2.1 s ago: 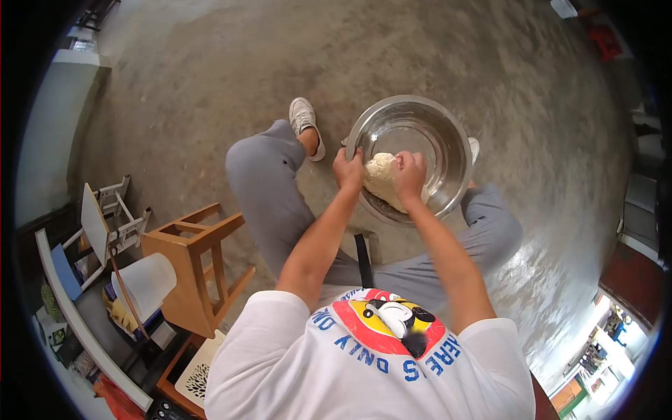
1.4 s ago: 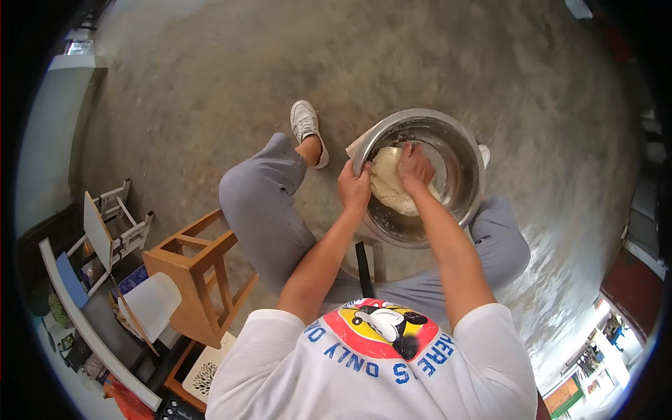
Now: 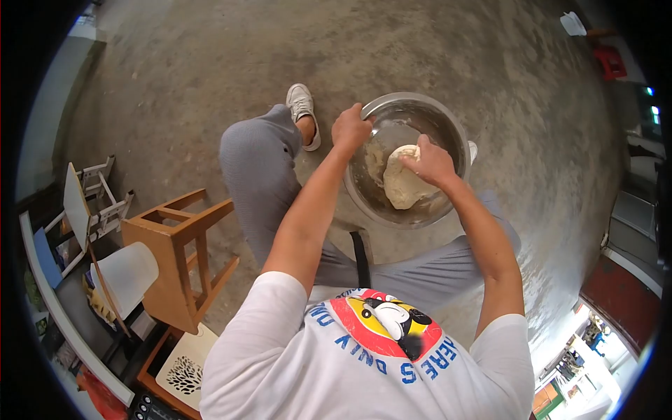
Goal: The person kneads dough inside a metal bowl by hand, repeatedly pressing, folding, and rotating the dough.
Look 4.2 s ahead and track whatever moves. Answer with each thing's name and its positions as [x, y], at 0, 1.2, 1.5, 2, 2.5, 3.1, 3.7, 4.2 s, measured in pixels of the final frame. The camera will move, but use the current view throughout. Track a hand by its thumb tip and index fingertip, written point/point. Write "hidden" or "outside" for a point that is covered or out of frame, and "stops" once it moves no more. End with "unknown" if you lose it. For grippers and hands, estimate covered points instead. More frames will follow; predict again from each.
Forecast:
pale dough lump: [406, 178] [405, 174] [404, 188] [402, 164] [396, 168] [402, 158] [416, 184] [402, 165]
left hand: [372, 119]/[362, 114] [357, 136]/[346, 127] [359, 135]/[353, 127] [374, 122]/[361, 123] stops
right hand: [400, 160]/[419, 148] [418, 163]/[418, 143] [412, 191]/[422, 172] [376, 167]/[382, 146] [378, 152]/[389, 130] [365, 158]/[370, 146] [401, 192]/[403, 179] [378, 178]/[378, 168]

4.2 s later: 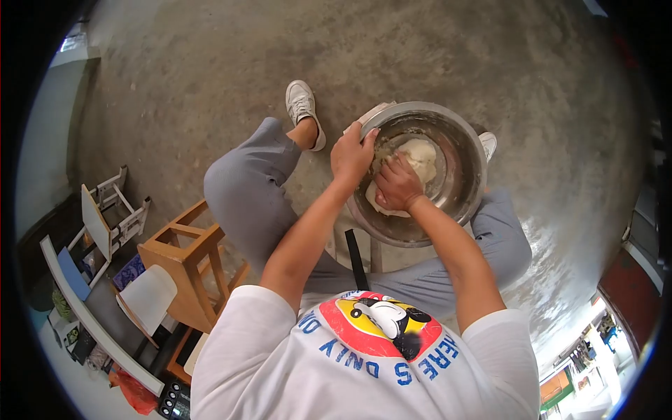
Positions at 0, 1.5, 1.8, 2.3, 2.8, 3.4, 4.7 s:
pale dough lump: [406, 175] [395, 183] [382, 192] [392, 157] [388, 178] [394, 166] [409, 172]
left hand: [375, 131]/[360, 137] [354, 155]/[353, 143] [357, 153]/[352, 140] [367, 145]/[358, 142] [368, 144]/[357, 145] [369, 146]/[360, 142] [374, 149]/[364, 143]
right hand: [380, 191]/[380, 179] [396, 186]/[418, 153] [380, 198]/[392, 172] [393, 142]/[396, 126] [392, 165]/[406, 148] [398, 148]/[400, 137] [387, 166]/[392, 151]

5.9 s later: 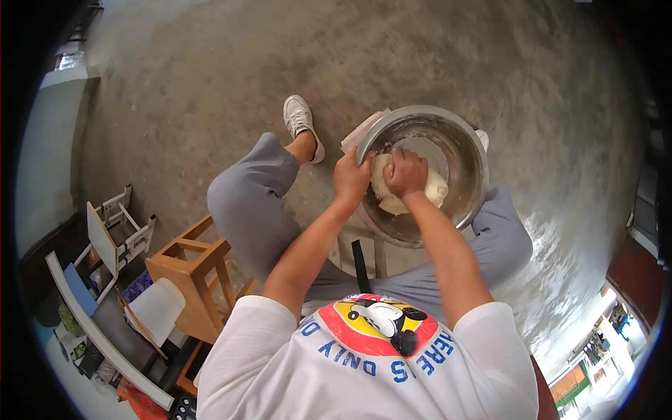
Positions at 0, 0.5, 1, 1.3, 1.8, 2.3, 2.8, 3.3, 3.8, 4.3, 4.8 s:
pale dough lump: [407, 184] [411, 187] [415, 177] [413, 163] [411, 202] [409, 169] [412, 201] [415, 183] [412, 175] [408, 185] [403, 203]
right hand: [390, 164]/[394, 157] [395, 183]/[399, 171] [384, 184]/[387, 169] [378, 148]/[385, 145] [396, 199]/[398, 190] [380, 153]/[387, 152] [404, 183]/[407, 180] [399, 175]/[402, 167] [416, 151]/[427, 135] [424, 202]/[440, 176] [405, 202]/[403, 192]

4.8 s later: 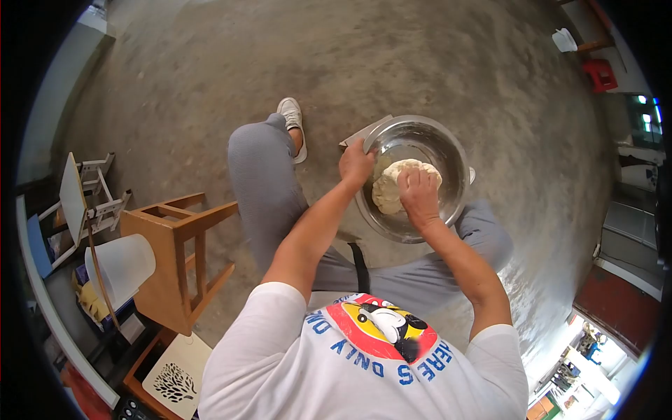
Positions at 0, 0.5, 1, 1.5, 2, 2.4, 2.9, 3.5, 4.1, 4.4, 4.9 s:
pale dough lump: [405, 185] [395, 184] [398, 165] [404, 192] [404, 168] [403, 187] [408, 177] [412, 180] [412, 174] [400, 165] [421, 183]
stainless steel bowl: [412, 178] [412, 178] [417, 173] [415, 176] [419, 171] [415, 177] [419, 176] [408, 167] stops
left hand: [374, 149]/[364, 144] [376, 148]/[365, 147] [380, 144]/[367, 147] [378, 144]/[366, 148] [383, 144]/[371, 149] [378, 146]/[366, 145] [385, 146]/[372, 150] [368, 138]/[358, 141] stops
right hand: [406, 184]/[406, 174] [385, 187]/[393, 167] [393, 145]/[396, 135] [410, 181]/[422, 169] [394, 142]/[398, 135] [398, 163]/[405, 162] [379, 171]/[384, 161] [395, 176]/[401, 170] [395, 191]/[395, 174] [364, 158]/[369, 148] [414, 188]/[414, 176]

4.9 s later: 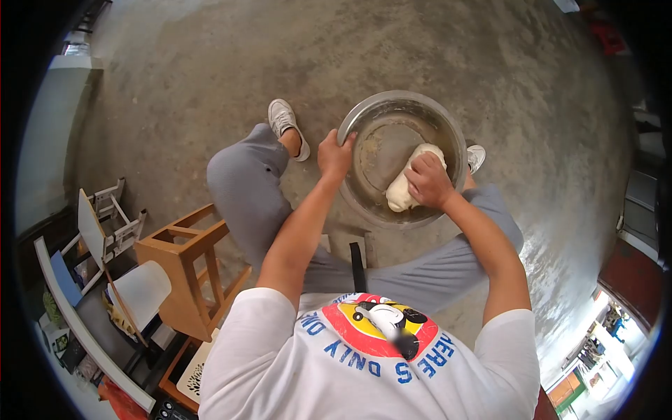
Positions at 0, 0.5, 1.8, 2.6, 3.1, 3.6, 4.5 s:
pale dough lump: [416, 178] [408, 162] [401, 166] [402, 174] [405, 155] [408, 183] [393, 165]
right hand: [408, 185]/[407, 171] [390, 168]/[391, 158] [389, 157]/[393, 154] [371, 175]/[375, 168] [364, 140]/[370, 141] [381, 179]/[388, 177] [372, 149]/[375, 136]

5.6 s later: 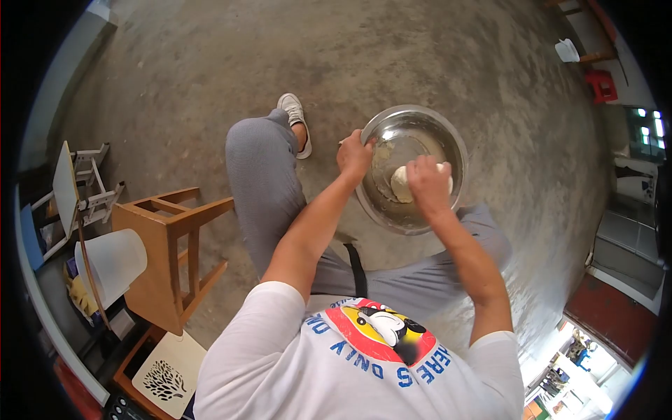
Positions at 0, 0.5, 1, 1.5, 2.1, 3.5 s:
pale dough lump: [418, 183] [411, 175] [400, 156] [400, 159] [392, 168] [395, 167]
stainless steel bowl: [411, 169] [411, 167] [415, 150] [415, 157] stops
right hand: [415, 181]/[414, 168] [394, 189]/[394, 179] [371, 174]/[371, 168] [412, 137]/[410, 133] [398, 163]/[399, 151] [409, 150]/[407, 149]

